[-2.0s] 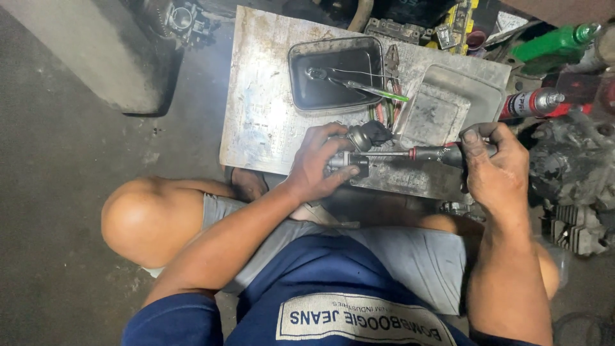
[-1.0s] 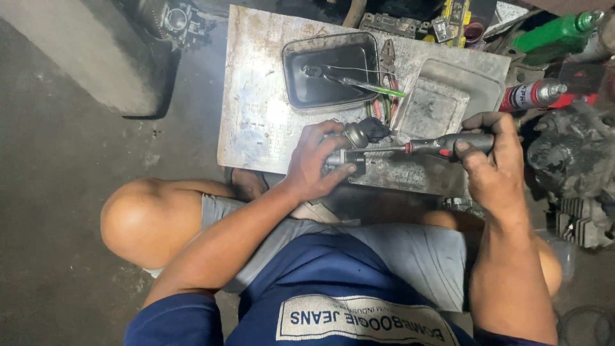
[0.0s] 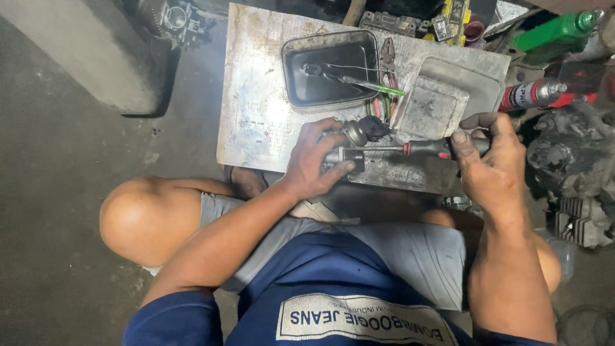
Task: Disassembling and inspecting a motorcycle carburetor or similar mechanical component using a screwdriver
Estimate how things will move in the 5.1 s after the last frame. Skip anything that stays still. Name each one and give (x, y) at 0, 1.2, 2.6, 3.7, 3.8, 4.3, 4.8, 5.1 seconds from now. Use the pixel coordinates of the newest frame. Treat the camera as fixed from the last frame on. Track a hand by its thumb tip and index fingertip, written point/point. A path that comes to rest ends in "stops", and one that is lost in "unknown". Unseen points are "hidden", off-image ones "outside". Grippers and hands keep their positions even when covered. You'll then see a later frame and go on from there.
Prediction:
red and black screwdriver: (428, 148) (444, 138) (440, 137) (442, 145) (442, 146) (440, 148) (436, 149) (437, 153)
metal carburetor: (350, 146) (364, 143) stops
left hand: (352, 164)/(346, 142) (372, 159)/(362, 124) (372, 162)/(362, 135) (366, 163)/(364, 140) (368, 164)/(365, 141) (370, 171)/(360, 132) (382, 163)/(356, 121) (381, 162)/(362, 124)
right hand: (459, 141)/(470, 129) (482, 128)/(487, 121) (472, 124)/(473, 118) (474, 135)/(494, 129) (475, 135)/(495, 128) (470, 136)/(494, 133) (466, 139)/(488, 134) (469, 142)/(493, 137)

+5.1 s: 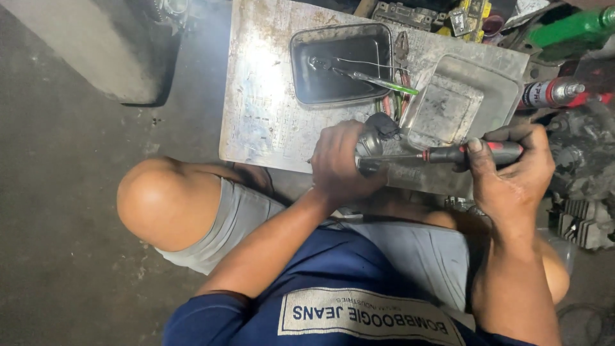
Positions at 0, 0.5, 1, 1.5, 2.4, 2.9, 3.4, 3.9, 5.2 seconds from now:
red and black screwdriver: (442, 155) (440, 156) (437, 156) (434, 168) (437, 164) (438, 164) (439, 162) (437, 161) (444, 145)
metal carburetor: (369, 146) (368, 145) (363, 143) (362, 135) (367, 136) (366, 139) (368, 135) stops
left hand: (384, 163)/(367, 123) (382, 166)/(355, 117) (372, 178)/(338, 117) (376, 164)/(344, 114) (389, 164)/(352, 115) (384, 172)/(352, 116) (382, 175)/(355, 111) (378, 169)/(358, 107) (392, 172)/(356, 106)
right hand: (475, 145)/(500, 141) (470, 150)/(496, 142) (466, 151)/(491, 142) (447, 168)/(480, 161) (469, 177)/(482, 158) (465, 173)/(480, 156) (469, 170)/(482, 154) (466, 170)/(482, 153) (459, 144)/(468, 129)

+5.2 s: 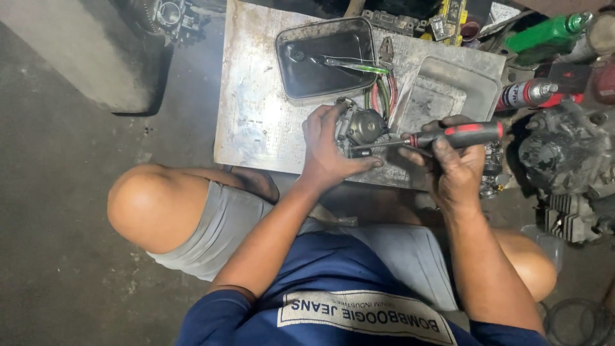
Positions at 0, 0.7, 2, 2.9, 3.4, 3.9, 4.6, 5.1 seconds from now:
red and black screwdriver: (429, 138) (443, 140) (397, 145) (390, 148) (383, 141) (385, 143) (387, 138) (394, 135)
left hand: (381, 167)/(344, 105) (382, 166)/(346, 104) (373, 159)/(347, 102) (367, 156)/(348, 102) (354, 138)/(346, 99) (358, 132)/(347, 97) (369, 144)/(347, 96) (363, 141)/(347, 100)
right hand: (442, 137)/(451, 123) (415, 140)/(426, 130) (364, 157)/(380, 154) (365, 155)/(374, 145) (360, 152)/(365, 144) (365, 150)/(371, 145) (364, 147)/(370, 143) (366, 143)/(373, 144)

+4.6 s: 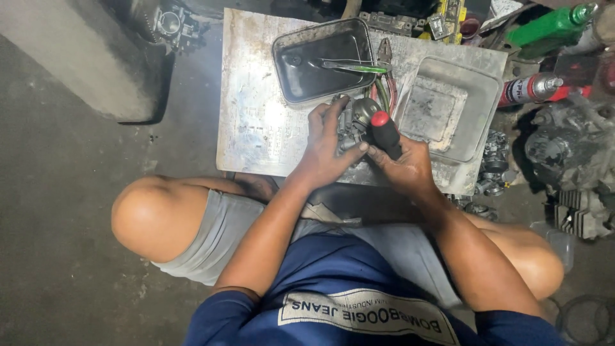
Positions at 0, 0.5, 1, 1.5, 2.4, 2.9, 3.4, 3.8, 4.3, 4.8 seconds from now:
red and black screwdriver: (386, 137) (394, 135) (396, 126) (396, 124) (391, 132) (383, 133) (390, 128) (392, 127) (389, 126) (384, 126)
right hand: (364, 147)/(370, 143) (366, 143)/(373, 143) (371, 144)/(378, 145) (371, 140)/(378, 140) (370, 144)/(378, 140) (370, 149)/(381, 143) (375, 141)/(386, 132) (370, 142)/(380, 133) (366, 142)/(377, 135) (371, 145)/(385, 142)

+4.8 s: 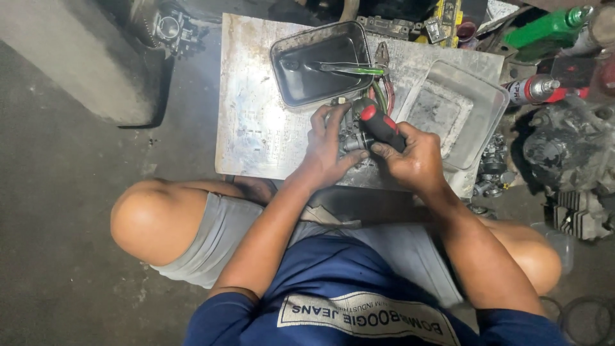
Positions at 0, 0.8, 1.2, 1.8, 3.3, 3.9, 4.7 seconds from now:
red and black screwdriver: (382, 128) (376, 134) (372, 135) (390, 128) (449, 111) (439, 111) (434, 113)
left hand: (367, 153)/(347, 102) (366, 152)/(347, 102) (366, 150)/(346, 100) (370, 154)/(339, 105) (366, 159)/(338, 115) stops
right hand: (370, 147)/(384, 144) (373, 151)/(381, 140) (376, 154)/(378, 137) (372, 140)/(376, 134) (447, 117)/(441, 105) (442, 112)/(435, 103) (416, 120)/(492, 95)

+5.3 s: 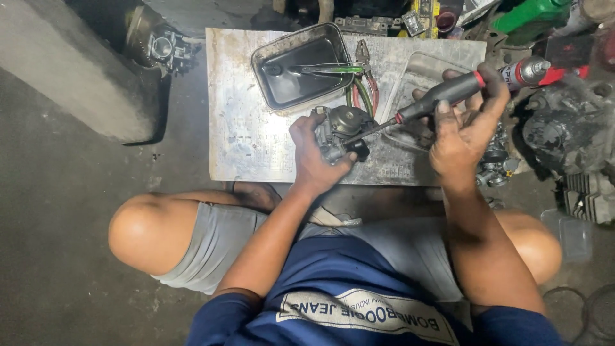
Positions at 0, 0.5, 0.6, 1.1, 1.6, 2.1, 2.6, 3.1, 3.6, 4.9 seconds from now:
red and black screwdriver: (415, 111) (415, 118) (413, 117) (414, 117) (415, 119) stops
right hand: (441, 105)/(487, 70) (426, 110)/(481, 70) (431, 108)/(479, 68) (426, 108)/(469, 74) (448, 114)/(467, 77) (450, 116)/(470, 74) (435, 108)/(464, 82) (436, 107)/(468, 74) (450, 112)/(471, 73) (436, 111)/(468, 74)

